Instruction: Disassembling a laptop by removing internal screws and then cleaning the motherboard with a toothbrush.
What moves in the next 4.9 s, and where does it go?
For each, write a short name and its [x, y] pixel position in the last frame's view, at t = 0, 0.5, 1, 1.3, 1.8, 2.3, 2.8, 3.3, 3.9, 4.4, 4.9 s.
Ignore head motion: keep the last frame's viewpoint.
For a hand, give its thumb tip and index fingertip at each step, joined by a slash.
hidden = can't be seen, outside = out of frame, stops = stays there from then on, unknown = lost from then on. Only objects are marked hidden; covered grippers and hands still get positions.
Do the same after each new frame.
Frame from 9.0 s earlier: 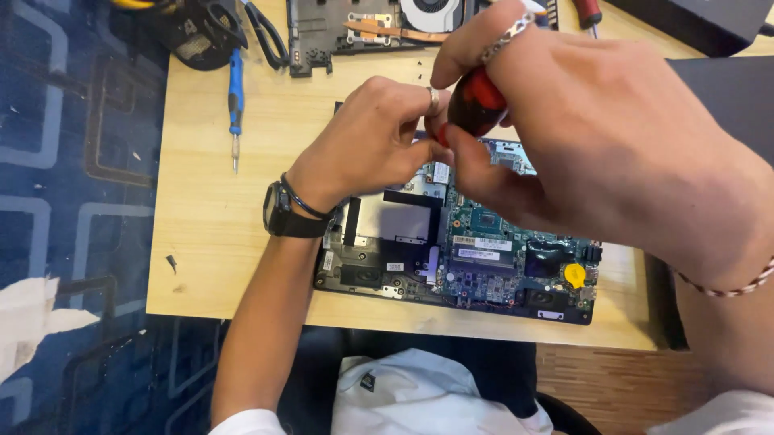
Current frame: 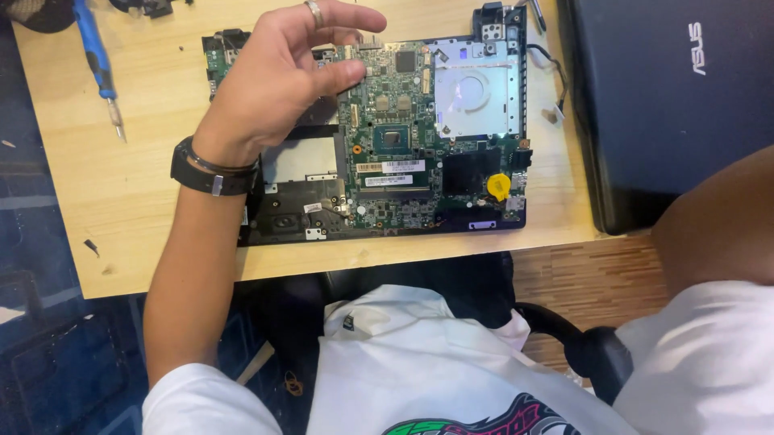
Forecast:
green laptop motherboard: [409, 151] [300, 73] [222, 49] [199, 41] [201, 38] [204, 35] [206, 32] [316, 116] [330, 125] [341, 130] [345, 112]
red and black handled screwdriver: hidden hidden [695, 14] [520, 131] [445, 146] [425, 158] [433, 148] stops
left hand: [365, 65]/[380, 29] [209, 1]/outside outside outside unknown

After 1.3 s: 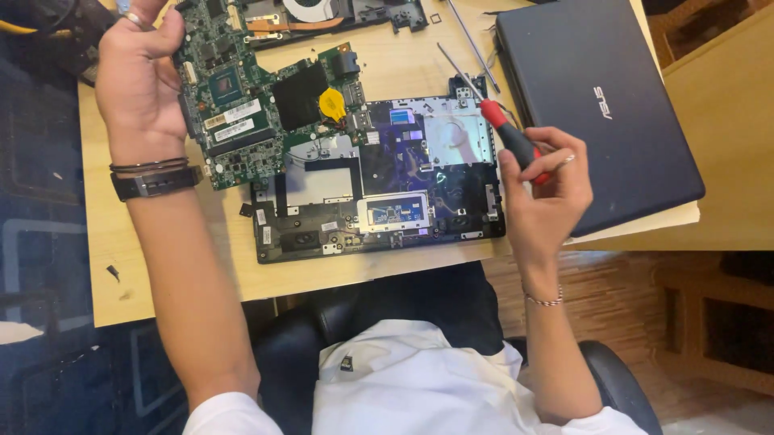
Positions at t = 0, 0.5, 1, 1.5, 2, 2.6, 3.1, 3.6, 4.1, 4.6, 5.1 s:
green laptop motherboard: [248, 94] [249, 93] [250, 91] [251, 90] [338, 147] [348, 154] [356, 159] [361, 144] [360, 119] [372, 74] [408, 110]
red and black handled screwdriver: [502, 127] [447, 153] [439, 152] [444, 144] stops
orange and white toothbrush: hidden hidden hidden outside outside outside outside [398, 7] [449, 62] [473, 40] [489, 64]
right hand: [506, 150]/[523, 178] [455, 172]/[466, 185] [466, 153]/[479, 158] [583, 89]/[588, 83] [448, 65]/[454, 60] outside outside [403, 38]/[416, 44] [436, 101]/[442, 118] [466, 57]/[455, 73] [496, 58]/[530, 71]

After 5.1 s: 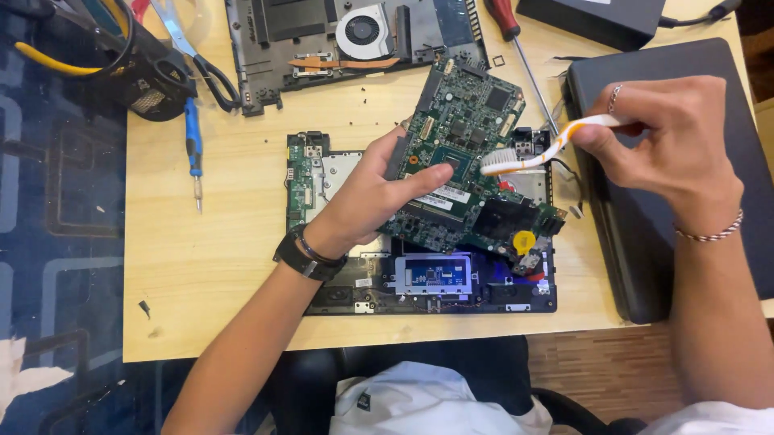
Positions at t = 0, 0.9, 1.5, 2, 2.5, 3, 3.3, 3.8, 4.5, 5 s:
green laptop motherboard: [464, 175] [461, 182] [449, 149] [458, 157] [492, 201] [493, 207] [493, 208] [499, 233] [498, 246] [496, 249]
orange and white toothbrush: [566, 135] [601, 103] [576, 68] [522, 78] [541, 93] [553, 71] [564, 63] [540, 118] [559, 106] [525, 136]
left hand: [448, 170]/[443, 133] [443, 174]/[449, 133] [432, 145]/[413, 105] [442, 156]/[440, 132] [475, 194]/[475, 165] [479, 201]/[483, 173] [480, 203]/[485, 170] [487, 225]/[493, 209] [494, 238]/[495, 225] [493, 235]/[498, 220]
right hand: [573, 126]/[608, 138] [602, 95]/[631, 120] [588, 72]/[581, 82] [529, 74]/[549, 72] [551, 76]/[568, 76] [569, 74]/[591, 64] [590, 62]/[604, 56] [588, 81]/[591, 83] [584, 81]/[582, 88] [549, 97]/[567, 108]

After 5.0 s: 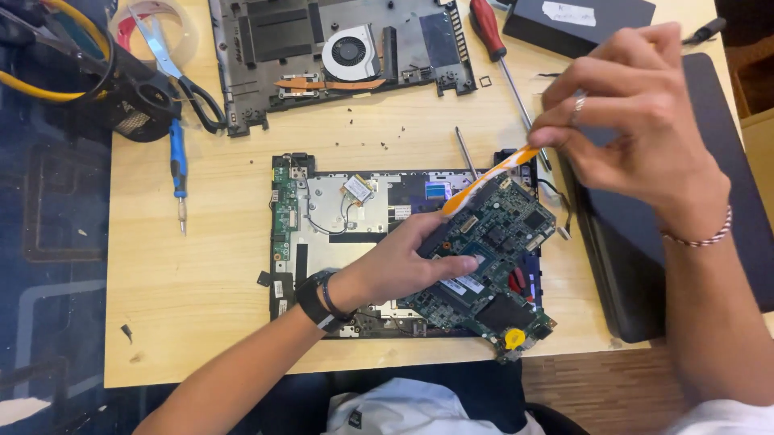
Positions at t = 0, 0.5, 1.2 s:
orange and white toothbrush: [508, 163] [544, 139] [518, 161]
left hand: [478, 260]/[485, 243] [478, 259]/[483, 235] [479, 261]/[487, 219]
right hand: [532, 123]/[551, 133] [558, 109]/[575, 115] [536, 118]/[572, 131]

